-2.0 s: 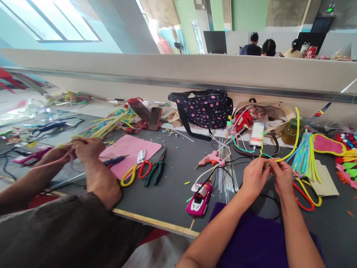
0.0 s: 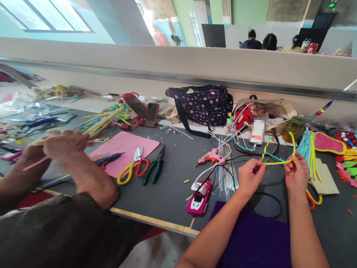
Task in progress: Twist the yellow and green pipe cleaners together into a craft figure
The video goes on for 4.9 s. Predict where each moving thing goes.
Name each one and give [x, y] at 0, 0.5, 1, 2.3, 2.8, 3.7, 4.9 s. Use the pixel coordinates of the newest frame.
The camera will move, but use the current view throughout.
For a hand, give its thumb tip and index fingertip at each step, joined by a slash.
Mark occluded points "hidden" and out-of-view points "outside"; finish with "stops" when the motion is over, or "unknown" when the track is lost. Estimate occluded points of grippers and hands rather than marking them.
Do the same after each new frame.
yellow and green pipe cleaner figure: [266, 161] [260, 157] [262, 158] [261, 160] [261, 160] [272, 169] [264, 162]
left hand: [264, 165]/[264, 170] [258, 160]/[257, 164] [261, 162]/[260, 165] [261, 167]/[260, 173] [262, 167]/[261, 173] [263, 164]/[254, 157] [268, 166]/[267, 166]
right hand: [293, 156]/[294, 155] [286, 158]/[287, 155] [284, 159]/[283, 156] [277, 167]/[274, 156] [278, 160]/[277, 154] [292, 158]/[294, 156] [280, 159]/[276, 158]

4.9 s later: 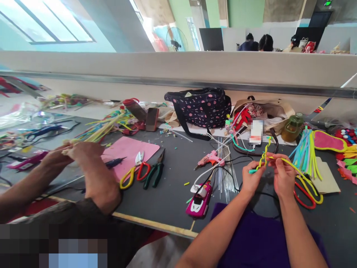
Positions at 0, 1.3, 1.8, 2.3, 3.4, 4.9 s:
yellow and green pipe cleaner figure: [262, 162] [254, 162] [253, 162] [254, 162] [255, 164] [260, 167]
left hand: [266, 166]/[265, 166] [262, 163]/[262, 162] [261, 163]/[260, 162] [263, 164]/[263, 163] [265, 167]/[264, 167] [259, 163]/[263, 165]
right hand: [278, 159]/[274, 157] [266, 160]/[267, 158] [269, 159]/[270, 158] [272, 159]/[273, 158] [268, 161]/[267, 162] [270, 159]/[269, 159]

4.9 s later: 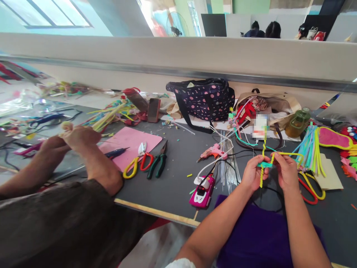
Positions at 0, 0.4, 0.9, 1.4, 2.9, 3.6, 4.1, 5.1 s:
yellow and green pipe cleaner figure: [264, 162] [264, 160] [265, 160] [268, 162] [264, 157] [268, 158] [269, 157] [265, 150]
left hand: [264, 158]/[267, 160] [265, 157]/[266, 159] [267, 158]/[269, 161] [264, 164]/[272, 160] [271, 161]/[269, 157] [271, 162]/[270, 162] [273, 165]/[272, 166] [265, 159]/[267, 157]

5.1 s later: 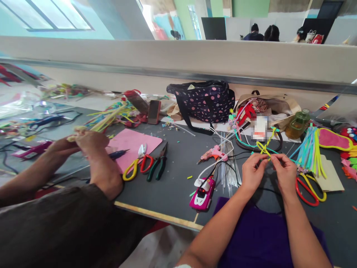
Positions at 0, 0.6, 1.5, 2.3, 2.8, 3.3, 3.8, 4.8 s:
yellow and green pipe cleaner figure: [265, 152] [266, 155] [266, 155] [276, 163] [277, 163] [277, 162] [274, 160] [266, 156]
left hand: [266, 160]/[268, 159] [270, 161]/[268, 163] [270, 161]/[267, 163] [272, 170]/[276, 169] [273, 169]/[276, 170] [272, 169]/[275, 170] [272, 165]/[272, 167] [267, 159]/[266, 161]
right hand: [273, 157]/[272, 157] [277, 155]/[278, 157] [278, 154]/[276, 157] [275, 156]/[277, 151] [278, 155]/[278, 154] [282, 155]/[284, 155] [286, 153]/[286, 156] [282, 156]/[285, 160]

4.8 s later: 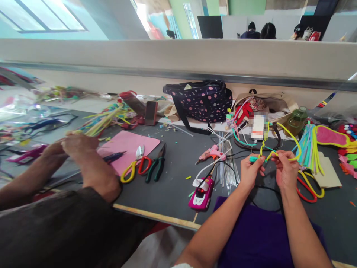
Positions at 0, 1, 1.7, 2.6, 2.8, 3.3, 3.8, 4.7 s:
yellow and green pipe cleaner figure: [263, 155] [269, 155] [266, 155] [263, 156] [265, 157] [264, 154] [271, 157] [261, 158]
left hand: [265, 158]/[264, 160] [269, 162]/[270, 163] [268, 160]/[267, 162] [262, 156]/[266, 157] [263, 159]/[268, 158] [264, 159]/[267, 155] [273, 167]/[271, 161] [270, 164]/[269, 156]
right hand: [279, 154]/[282, 158] [276, 153]/[276, 155] [276, 153]/[276, 155] [298, 152]/[299, 153] [305, 153]/[305, 154] [304, 151]/[303, 150] [275, 153]/[278, 148] [271, 154]/[270, 155]

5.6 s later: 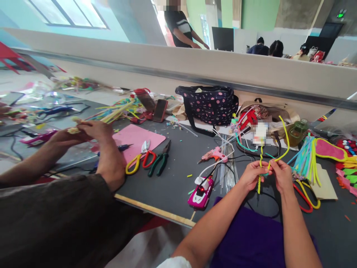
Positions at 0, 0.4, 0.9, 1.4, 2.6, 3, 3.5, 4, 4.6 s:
left hand: [270, 171]/[268, 165] [270, 172]/[267, 167] [268, 168]/[268, 165] [269, 168]/[268, 166] [270, 168]/[268, 165] [270, 168]/[267, 167] [270, 168]/[267, 166] [265, 163]/[264, 166] [261, 160]/[263, 166]
right hand: [270, 161]/[270, 162] [271, 162]/[270, 163] [275, 160]/[276, 161] [279, 160]/[279, 162] [272, 160]/[273, 162] stops

